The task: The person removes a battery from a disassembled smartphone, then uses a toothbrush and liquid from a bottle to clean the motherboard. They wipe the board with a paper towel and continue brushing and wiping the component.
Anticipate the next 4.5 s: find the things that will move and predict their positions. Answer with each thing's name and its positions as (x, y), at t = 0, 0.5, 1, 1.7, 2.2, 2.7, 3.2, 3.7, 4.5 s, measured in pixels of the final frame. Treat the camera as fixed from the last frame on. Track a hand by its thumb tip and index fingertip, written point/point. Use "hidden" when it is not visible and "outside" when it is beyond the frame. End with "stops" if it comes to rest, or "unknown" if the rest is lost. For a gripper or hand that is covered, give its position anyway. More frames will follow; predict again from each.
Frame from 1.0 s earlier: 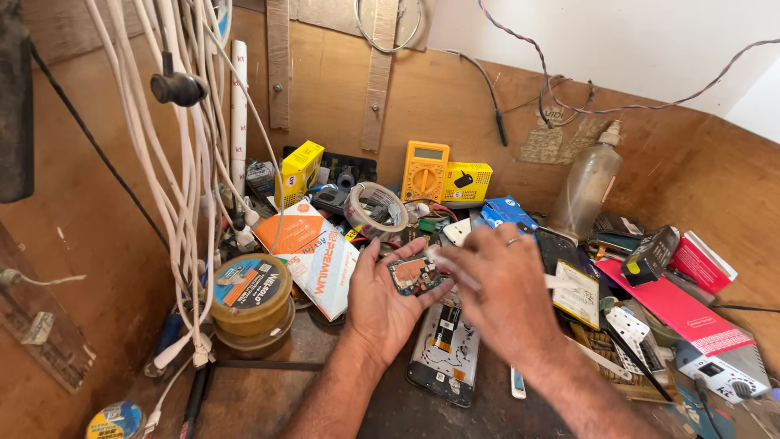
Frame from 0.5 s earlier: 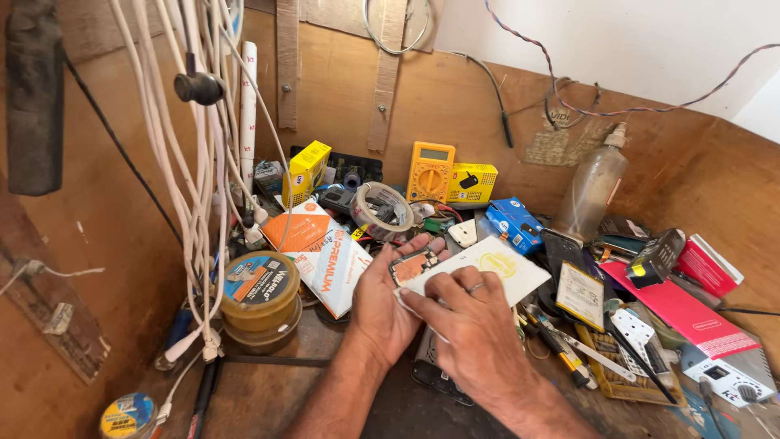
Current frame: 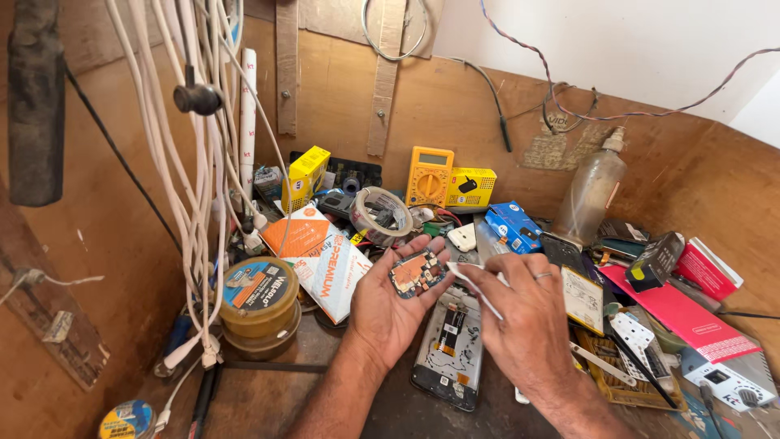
small phone motherboard: (417, 273) (419, 272) (421, 277) (423, 277) (429, 279) (414, 270) (439, 272) (450, 284) (422, 276)
white paper card with yellow print: (478, 290) (498, 267) (524, 255) (533, 274) (631, 273) stops
white and green toothbrush: (520, 393) (520, 393) (520, 393) (520, 393) (520, 393) (520, 348) (551, 332) (517, 298) (462, 290)
left hand: (395, 248)/(423, 240) (396, 247)/(425, 238) (394, 250)/(429, 240) (401, 253)/(433, 238) (398, 247)/(440, 238) (398, 243)/(424, 233) (482, 302)/(428, 219) (485, 323)/(442, 226) (395, 257)/(430, 247)
right hand: (486, 296)/(465, 268) (459, 326)/(427, 293) (483, 299)/(455, 274) (509, 287)/(488, 263) (534, 290)/(575, 238) (504, 331)/(541, 349) (558, 317)/(544, 326) (520, 294)/(508, 303) (455, 301)/(457, 271)

